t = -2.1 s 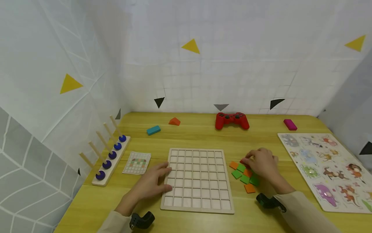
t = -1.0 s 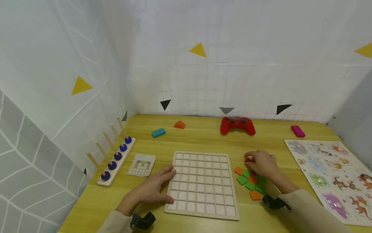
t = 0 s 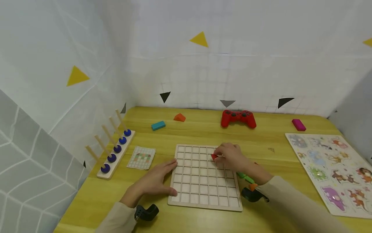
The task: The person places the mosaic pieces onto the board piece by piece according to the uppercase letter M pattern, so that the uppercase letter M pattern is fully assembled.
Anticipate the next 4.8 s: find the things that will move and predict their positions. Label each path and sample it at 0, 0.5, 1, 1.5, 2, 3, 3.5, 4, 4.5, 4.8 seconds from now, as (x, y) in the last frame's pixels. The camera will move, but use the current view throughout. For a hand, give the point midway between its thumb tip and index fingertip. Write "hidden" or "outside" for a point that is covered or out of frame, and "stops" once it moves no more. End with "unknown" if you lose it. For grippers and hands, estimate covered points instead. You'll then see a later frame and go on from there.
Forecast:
red quarter-circle tile: (214, 157) (190, 163) (187, 162) (188, 163) (190, 161) stops
right hand: (219, 157) (194, 164) (191, 164) (191, 165) (201, 159) (251, 165) stops

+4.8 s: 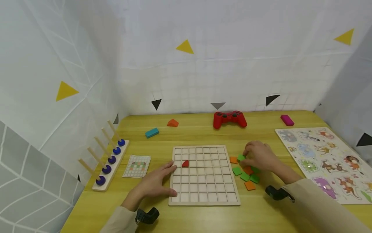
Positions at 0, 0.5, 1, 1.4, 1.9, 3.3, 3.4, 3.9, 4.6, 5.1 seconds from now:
green square tile: (241, 158) (224, 157) (203, 160) (195, 162) stops
right hand: (246, 160) (231, 159) (209, 163) (200, 163) (199, 164) (198, 164) (201, 161) (238, 154) (239, 160) (239, 161)

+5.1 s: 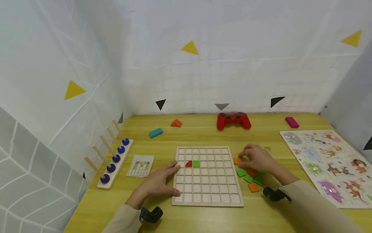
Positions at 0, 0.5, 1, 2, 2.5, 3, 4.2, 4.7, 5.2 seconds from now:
orange square tile: (237, 161) (237, 160) (237, 160) (209, 160) (204, 163) stops
green square tile: (241, 172) (241, 172) (241, 172) (241, 172) hidden hidden (240, 166) (240, 164) (227, 160)
right hand: (242, 162) (242, 162) (242, 162) (216, 162) (210, 164) (209, 165) (245, 166) (245, 165) (234, 162)

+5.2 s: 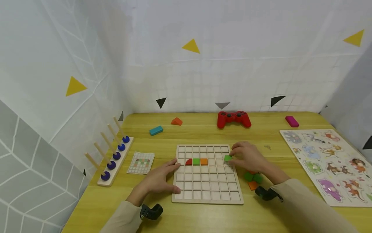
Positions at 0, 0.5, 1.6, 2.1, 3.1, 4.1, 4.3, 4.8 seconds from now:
green square tile: (227, 158) (215, 161) stops
red quarter-circle tile: (255, 162) (255, 162) (255, 162) (253, 161) (249, 158) (234, 156) (225, 157) (219, 161)
right hand: (234, 160) (221, 163) (218, 163) (242, 158) (252, 159) (237, 158) (228, 160) (222, 163)

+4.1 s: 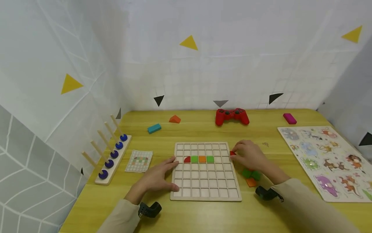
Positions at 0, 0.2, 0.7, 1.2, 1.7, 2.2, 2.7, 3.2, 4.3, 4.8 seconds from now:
red quarter-circle tile: (232, 153) (223, 155) (217, 158) stops
green square tile: (260, 164) (260, 164) (260, 164) (260, 164) (260, 163) (259, 163) (249, 159) (202, 163) (188, 165) (189, 165)
right hand: (235, 156) (227, 158) (221, 161) (226, 159) (262, 163) (264, 164) (253, 161) (208, 164) (193, 167) (235, 161)

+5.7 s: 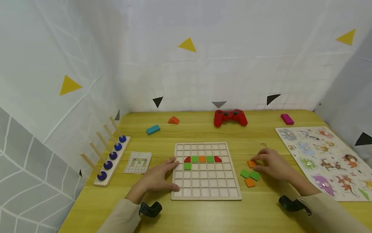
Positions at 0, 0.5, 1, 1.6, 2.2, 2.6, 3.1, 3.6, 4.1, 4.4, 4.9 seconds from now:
orange square tile: (251, 164) (244, 161) (209, 163) (189, 172) stops
green square tile: (255, 175) (255, 175) (255, 175) (255, 175) (255, 175) (255, 175) (255, 175) (254, 175) (256, 173) (256, 172) (232, 162)
right hand: (256, 165) (248, 162) (215, 164) (194, 173) (195, 172) (201, 170) (253, 168) (260, 174) (261, 175) (262, 175) (238, 164)

